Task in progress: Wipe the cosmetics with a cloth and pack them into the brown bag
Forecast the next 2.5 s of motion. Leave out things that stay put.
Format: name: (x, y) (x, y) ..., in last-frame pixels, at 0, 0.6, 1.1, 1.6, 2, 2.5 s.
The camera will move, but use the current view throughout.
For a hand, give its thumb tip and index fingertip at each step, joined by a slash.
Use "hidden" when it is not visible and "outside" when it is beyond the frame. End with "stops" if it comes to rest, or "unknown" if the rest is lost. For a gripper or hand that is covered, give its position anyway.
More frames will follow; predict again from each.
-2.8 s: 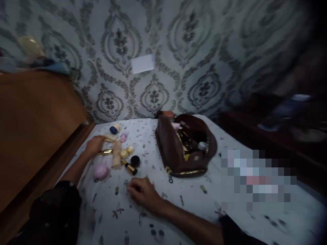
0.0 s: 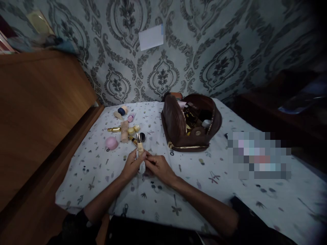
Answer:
white wiping cloth: (142, 165) (135, 161) (129, 158) (145, 159) (136, 154) (149, 160)
slim beige tube with metallic cap: (140, 146) (151, 152) (142, 153) (144, 156) (145, 158) (159, 160)
left hand: (147, 152)/(147, 156) (147, 157)/(141, 163) (126, 143)/(129, 152) (141, 157)/(142, 151) (138, 153)/(136, 155) (152, 137)/(148, 142)
right hand: (142, 160)/(149, 170) (157, 144)/(158, 146) (148, 151)/(151, 153) (146, 157)/(149, 160) (152, 155)/(154, 161) (170, 170)/(167, 170)

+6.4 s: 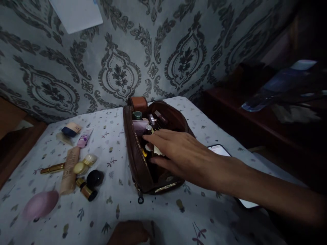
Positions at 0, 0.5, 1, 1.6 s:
right hand: (154, 156)/(146, 147) (154, 155)/(155, 155) (179, 97)/(159, 115) (169, 153)/(170, 163)

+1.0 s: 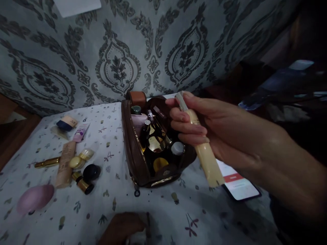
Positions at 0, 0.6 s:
right hand: (181, 90)/(159, 109) (167, 148)/(168, 157)

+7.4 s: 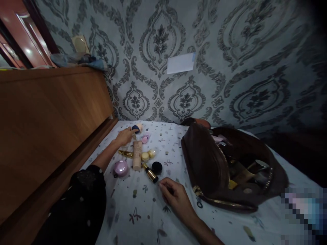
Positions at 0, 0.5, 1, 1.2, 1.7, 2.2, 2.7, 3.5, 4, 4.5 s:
white wiping cloth: hidden hidden (141, 196) (131, 199) (127, 201) (139, 185) (155, 191) (137, 202) (156, 207) (155, 205)
wide pale yellow tube with dark cap: (133, 135) (128, 132) (148, 185) (142, 187) (141, 187) (146, 192) (155, 197) (146, 196) hidden hidden
left hand: (131, 136)/(137, 131) (129, 128)/(128, 130) (156, 173)/(148, 177) (143, 174)/(139, 178) (135, 177)/(133, 176) (143, 178)/(144, 176) (157, 192)/(157, 180) (137, 211)/(142, 192) (152, 212)/(158, 204) (150, 205)/(156, 198)
right hand: (158, 183)/(160, 191) (159, 185)/(159, 192) (151, 204)/(156, 173) (148, 215)/(152, 179) (153, 205)/(149, 191) (151, 207)/(152, 195) (155, 205)/(155, 201) (151, 204)/(151, 196) (149, 212)/(150, 199) (147, 210)/(151, 196)

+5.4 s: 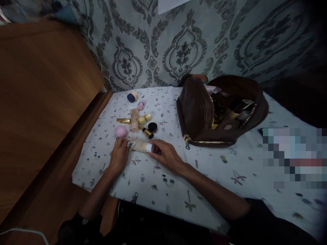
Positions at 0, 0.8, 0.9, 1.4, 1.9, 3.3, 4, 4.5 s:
white wiping cloth: (129, 144) (149, 149) (147, 149) (127, 144) (149, 153) (126, 153) (137, 154) (128, 157)
wide pale yellow tube with dark cap: (142, 146) (151, 147) (150, 147) (141, 148) hidden (141, 155) (144, 153) (139, 154)
left hand: (129, 144)/(131, 144) (143, 151)/(151, 147) (142, 149)/(149, 147) (123, 145)/(128, 141) (144, 153)/(151, 147) (125, 152)/(129, 147) (135, 154)/(140, 149) (123, 158)/(130, 151)

